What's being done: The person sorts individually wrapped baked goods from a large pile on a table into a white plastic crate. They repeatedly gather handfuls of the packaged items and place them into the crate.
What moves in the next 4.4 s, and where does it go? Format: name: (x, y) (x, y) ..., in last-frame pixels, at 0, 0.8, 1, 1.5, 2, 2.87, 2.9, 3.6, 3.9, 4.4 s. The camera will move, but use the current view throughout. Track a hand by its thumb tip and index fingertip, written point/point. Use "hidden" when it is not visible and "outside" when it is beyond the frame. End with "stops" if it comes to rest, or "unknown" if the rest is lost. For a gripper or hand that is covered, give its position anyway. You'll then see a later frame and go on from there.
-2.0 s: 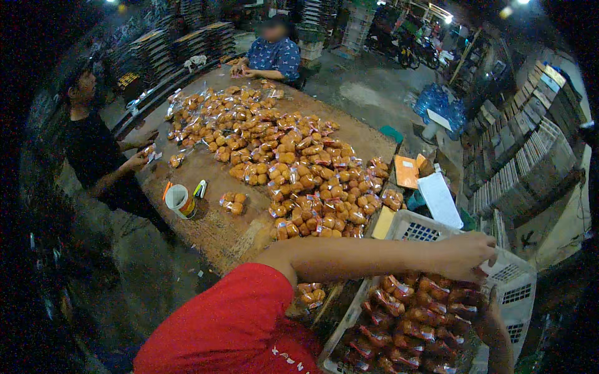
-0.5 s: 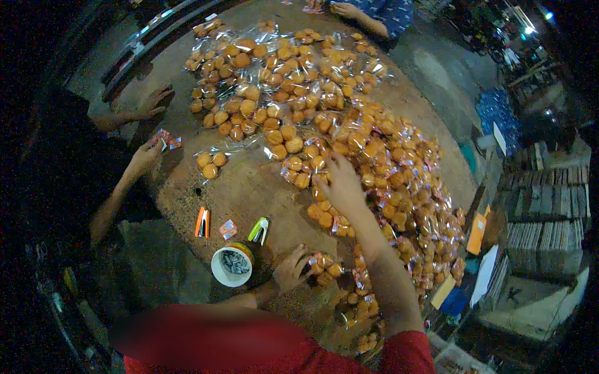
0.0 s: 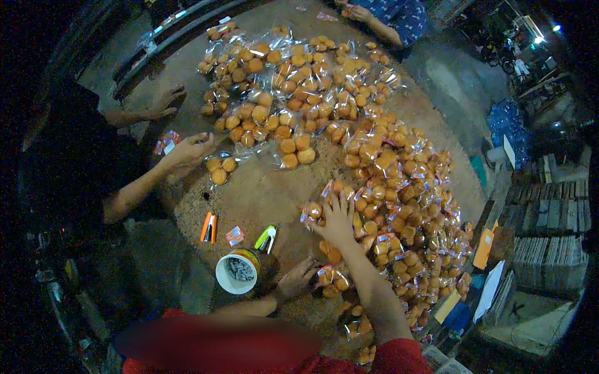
clear packet of four buns: (332, 280) (332, 280) (332, 280) (332, 280) (332, 280) (326, 291) (329, 287) stops
left hand: (320, 285)/(318, 267) (316, 282)/(313, 271) (316, 284)/(313, 274) (316, 288)/(312, 277) (322, 276)/(318, 268) (302, 303)/(298, 297) (299, 308)/(295, 301) (262, 336)/(258, 326) (265, 336)/(261, 325) (256, 330)/(263, 327)
right hand: (308, 222)/(324, 200) (347, 212)/(346, 178) (348, 186)/(342, 149) (363, 145)/(375, 120) (365, 169)/(376, 146) (325, 280)/(333, 275) (323, 293)/(327, 291) (271, 338)/(272, 332) (274, 330)/(280, 326) (282, 350)/(280, 345)

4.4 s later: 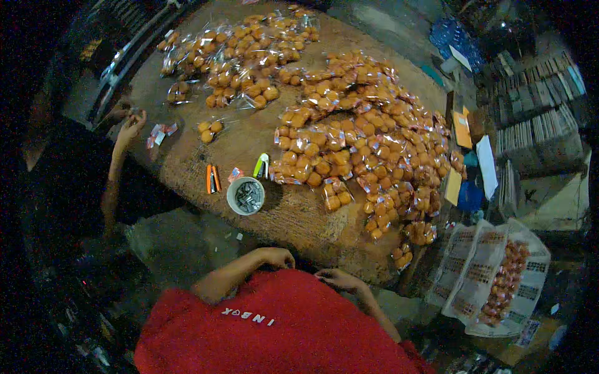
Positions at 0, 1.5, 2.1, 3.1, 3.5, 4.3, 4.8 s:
left hand: (288, 275)/(293, 270) (290, 274)/(298, 265) (262, 232)/(248, 235) (253, 247)/(246, 249) (225, 303)/(229, 301) (255, 269)/(248, 272) (276, 171)/(269, 169)
right hand: (317, 280)/(314, 278) (315, 293)/(312, 291) (335, 284)/(330, 287) (338, 282)/(338, 289) (337, 338)/(337, 329) (337, 297)/(335, 291) (295, 172)/(296, 155)

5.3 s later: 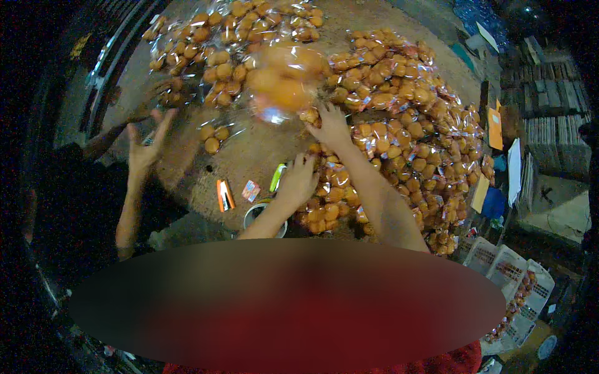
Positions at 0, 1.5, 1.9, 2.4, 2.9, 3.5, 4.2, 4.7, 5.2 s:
bunch of wrapped bun packets: hidden hidden hidden hidden (408, 217) (391, 254) (392, 250) (393, 263) (379, 269)
left hand: (313, 176)/(310, 158) (336, 171)/(323, 149) (314, 250)/(312, 226) (304, 252)/(325, 242) (343, 220)/(344, 200) (364, 189)/(353, 171) (357, 196)/(371, 174) (351, 212)/(353, 193) (376, 238)/(370, 228)
right hand: (311, 127)/(319, 109) (342, 194)/(352, 170) (342, 253)/(349, 235) (366, 239)/(383, 221) (398, 225)/(416, 215) (396, 229)/(412, 225) (407, 238)/(400, 222) (395, 261)/(394, 248) (387, 269)/(394, 256)

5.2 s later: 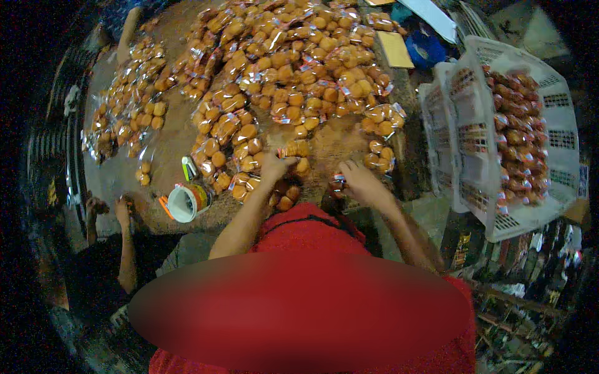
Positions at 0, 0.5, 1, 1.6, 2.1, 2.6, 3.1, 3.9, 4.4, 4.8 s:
bunch of wrapped bun packets: (337, 192) (387, 166) (367, 174) (370, 184) (359, 172) (348, 160) (339, 182) (394, 188) hidden (562, 159)
bunch of wrapped bun packets: hidden hidden hidden hidden (307, 168) (282, 109) (282, 154) (304, 80) (577, 120) (533, 102)
left hand: (297, 161)/(289, 157) (278, 157)/(282, 142) (377, 123)/(385, 114) (346, 149)/(355, 135) (298, 182)/(297, 152) (281, 111)/(283, 106) (280, 168)/(275, 150) (286, 111)/(285, 78) (565, 120)/(571, 101) (535, 109)/(527, 93)
right hand: (347, 187)/(343, 169) (395, 172)/(392, 162) (357, 178)/(378, 168) (362, 189)/(370, 167) (330, 117)/(326, 102) (351, 177)/(344, 150) (343, 191)/(338, 169) (377, 213)/(389, 192) (571, 228)/(587, 206) (561, 189)/(559, 163)

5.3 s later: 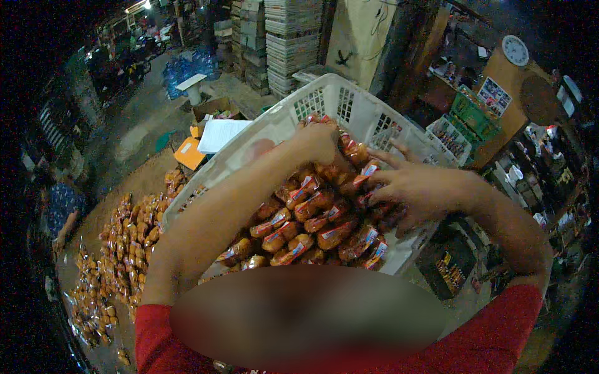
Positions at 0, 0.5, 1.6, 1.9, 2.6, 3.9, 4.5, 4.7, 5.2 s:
bunch of wrapped bun packets: (379, 194) (386, 195) (384, 200) (384, 201) (381, 200) (378, 210) hidden hidden hidden
bunch of wrapped bun packets: (339, 154) (328, 134) (336, 155) (333, 158) (328, 157) (325, 161) hidden hidden hidden
pair of wrapped bun packets: hidden hidden hidden hidden hidden hidden (199, 348) (197, 346) (168, 338)
left hand: (337, 165)/(330, 148) (359, 172)/(350, 163) (341, 140)/(337, 138) (338, 143)/(332, 137) (342, 148)/(330, 137) (244, 143)/(242, 129) (188, 355)/(187, 361) (188, 348)/(187, 354) (176, 362)/(149, 316)
right hand: (401, 229)/(379, 203) (391, 163)/(384, 156) (367, 161)/(365, 193) (369, 163)/(364, 187) (362, 155)/(357, 183) (367, 166)/(364, 145) (195, 345)/(196, 333) (203, 346)/(203, 332) (172, 348)/(163, 320)

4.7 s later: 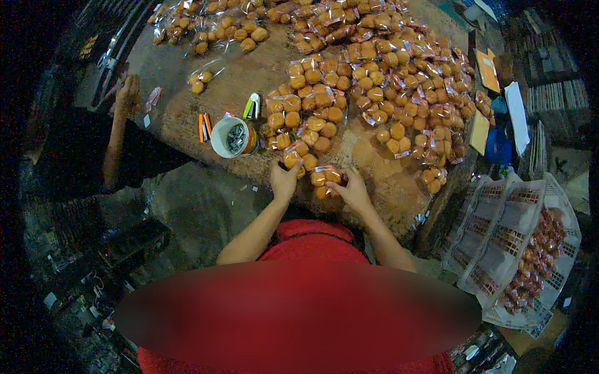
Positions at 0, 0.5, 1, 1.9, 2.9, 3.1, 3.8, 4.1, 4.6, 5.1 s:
pair of wrapped bun packets: (314, 170) (485, 244) (556, 311) hidden hidden hidden hidden hidden hidden hidden
small stack of wrapped bun packets: hidden hidden hidden (378, 125) (450, 204) (491, 237) (555, 291) (563, 288) (547, 259) hidden
left hand: (301, 163)/(284, 162) (469, 273)/(486, 198) unknown
right hand: (331, 183)/(343, 170) (484, 259)/(517, 243) (547, 313)/(562, 311) (482, 249)/(484, 238) (465, 242)/(479, 205) (483, 265)/(502, 222) (552, 298)/(567, 288) (561, 291)/(570, 284) (545, 258)/(556, 250) (556, 198)/(557, 178)

